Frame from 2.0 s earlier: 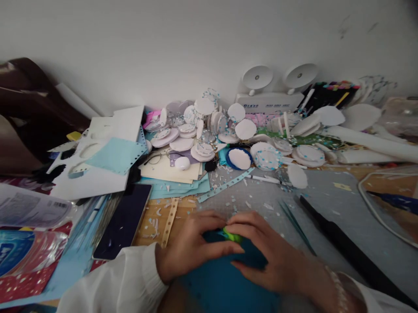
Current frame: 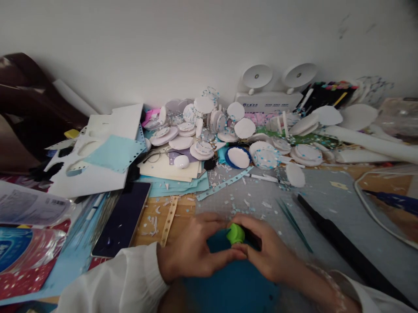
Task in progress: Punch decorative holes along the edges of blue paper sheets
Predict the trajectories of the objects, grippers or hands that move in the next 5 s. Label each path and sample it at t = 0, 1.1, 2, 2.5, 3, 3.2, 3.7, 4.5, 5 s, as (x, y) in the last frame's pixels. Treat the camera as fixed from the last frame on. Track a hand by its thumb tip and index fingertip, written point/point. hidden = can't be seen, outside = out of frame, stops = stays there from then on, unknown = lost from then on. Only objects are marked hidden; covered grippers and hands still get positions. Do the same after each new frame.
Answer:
bright blue paper sheet: (230, 278) (226, 269) (225, 276) (221, 270) (225, 278) (223, 287) (224, 292) (217, 289) outside
small green craft punch: (235, 235) (240, 232) (235, 230) (242, 230) (241, 233) (241, 237) (240, 241) (249, 209) (259, 207)
left hand: (247, 259)/(237, 235) (225, 213)/(227, 233) (243, 250)/(244, 230) (226, 218)/(237, 220) (243, 247)/(238, 206) (253, 267)/(234, 226) (251, 265)/(229, 238) (220, 252)/(220, 244) (210, 285)/(214, 268)
right hand: (236, 243)/(232, 239) (235, 242)/(235, 236) (234, 236)/(231, 231) (239, 242)/(233, 224) (240, 239)/(236, 231) (240, 242)/(235, 232) (245, 248)/(237, 241) (251, 211)/(237, 204) (263, 200)/(242, 202)

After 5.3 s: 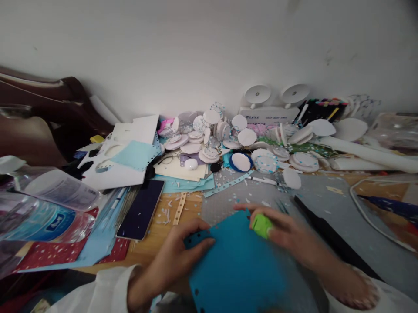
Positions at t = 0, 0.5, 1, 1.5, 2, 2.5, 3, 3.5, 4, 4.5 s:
bright blue paper sheet: (238, 268) (248, 287) (247, 255) (245, 256) (248, 256) (252, 257) (252, 261) (249, 267) (245, 269) (245, 266)
small green craft punch: (263, 226) (242, 241) (218, 197) (224, 214) (227, 215) (228, 215) (228, 216) (229, 233) stops
left hand: (214, 240)/(213, 235) (252, 256)/(237, 234) (216, 187)/(214, 196) (222, 200)/(227, 220) (229, 206)/(237, 213) (230, 210)/(238, 209) (232, 223)/(232, 217) (237, 255)/(237, 229) (240, 259)/(236, 234) (238, 252)/(232, 228)
right hand: (258, 228)/(251, 229) (238, 267)/(232, 244) (241, 217)/(255, 230) (236, 221)/(256, 237) (236, 222)/(239, 241) (239, 220)/(246, 237) (239, 225)/(263, 235) (247, 234)/(255, 251) (246, 236)/(250, 250) (246, 232)/(247, 246)

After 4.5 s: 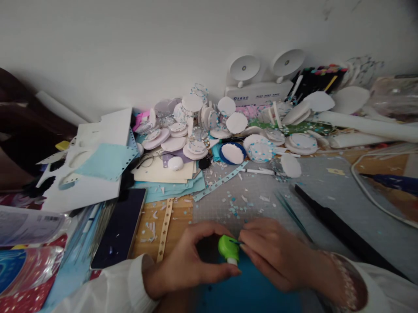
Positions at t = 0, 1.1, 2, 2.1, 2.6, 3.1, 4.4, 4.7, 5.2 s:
bright blue paper sheet: (248, 291) (247, 280) (248, 260) (250, 257) (252, 265) (251, 265) (242, 263) (254, 262) (259, 259)
small green craft punch: (229, 249) (222, 231) (218, 222) (219, 221) (221, 229) (220, 230) (218, 224) (220, 223) (210, 210)
left hand: (238, 275)/(229, 240) (232, 238)/(228, 226) (225, 231)/(221, 216) (224, 234)/(221, 216) (227, 245)/(222, 219) (228, 245)/(221, 222) (229, 236)/(226, 222) (228, 233)/(228, 222) (205, 204)/(218, 199)
right hand: (246, 245)/(248, 259) (228, 246)/(223, 215) (236, 219)/(245, 232) (238, 218)/(244, 230) (239, 220)/(236, 224) (237, 221)/(234, 225) (234, 231)/(240, 234) (240, 229)/(242, 231) (247, 224)/(241, 223)

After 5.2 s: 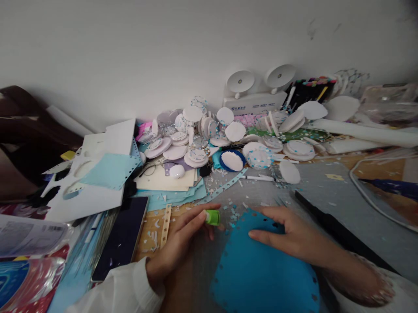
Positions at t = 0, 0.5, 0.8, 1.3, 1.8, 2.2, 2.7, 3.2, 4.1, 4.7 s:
bright blue paper sheet: (263, 268) (248, 269) (250, 277) (255, 290) (265, 288) (259, 294) (250, 291) (247, 280) (227, 286) (230, 287)
small green craft punch: (212, 217) (208, 222) (215, 245) (232, 272) (233, 275) (234, 279) (226, 251) (232, 225) (238, 238) (232, 241)
left hand: (207, 212)/(220, 206) (203, 225)/(215, 210) (221, 264)/(230, 231) (240, 299)/(246, 272) (240, 306)/(258, 273) (242, 311)/(260, 269) (237, 275)/(231, 238) (229, 250)/(224, 223) (223, 257)/(226, 258) (222, 247)/(229, 250)
right hand: (249, 231)/(243, 230) (238, 231)/(238, 226) (242, 227)/(245, 239) (232, 250)/(239, 250) (234, 241)/(239, 248) (240, 215)/(244, 225) (244, 244)/(232, 221) (238, 233)/(236, 223) (238, 258)/(232, 225) (237, 255)/(219, 232)

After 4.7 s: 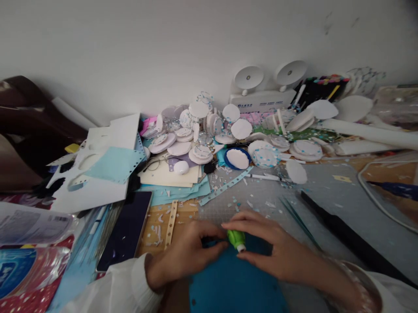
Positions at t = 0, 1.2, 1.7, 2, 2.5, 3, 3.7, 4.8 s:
bright blue paper sheet: (234, 283) (236, 282) (235, 283) (235, 286) (237, 287) (242, 277) (241, 274) (244, 280)
small green craft punch: (236, 238) (238, 239) (239, 238) (238, 239) (236, 238) (245, 226) (252, 193) (252, 193)
left hand: (226, 244)/(232, 246) (224, 238)/(230, 238) (226, 236)/(230, 239) (251, 285)/(235, 225) (245, 258)/(233, 233) (225, 237)/(230, 239) (227, 241)/(230, 236) (232, 242)/(236, 238)
right hand: (241, 251)/(223, 229) (236, 257)/(226, 232) (236, 252)/(231, 236) (238, 250)/(233, 239) (238, 243)/(230, 238) (241, 240)/(239, 226) (248, 220)/(240, 211) (252, 224)/(239, 218)

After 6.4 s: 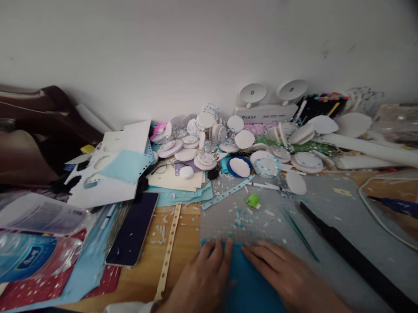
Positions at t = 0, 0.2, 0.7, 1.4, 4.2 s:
bright blue paper sheet: (243, 283) (241, 284) (243, 288) (231, 280) (217, 277)
long black knife: (351, 254) (351, 254) (351, 254) (351, 254) (300, 281)
left hand: (229, 280)/(231, 247) (243, 291)/(235, 245) (231, 292)/(223, 248) (220, 276)/(220, 237) (238, 306)/(240, 249)
right hand: (266, 268)/(243, 253) (263, 280)/(239, 257) (271, 285)/(258, 254) (281, 300)/(259, 273) (315, 297)/(276, 267)

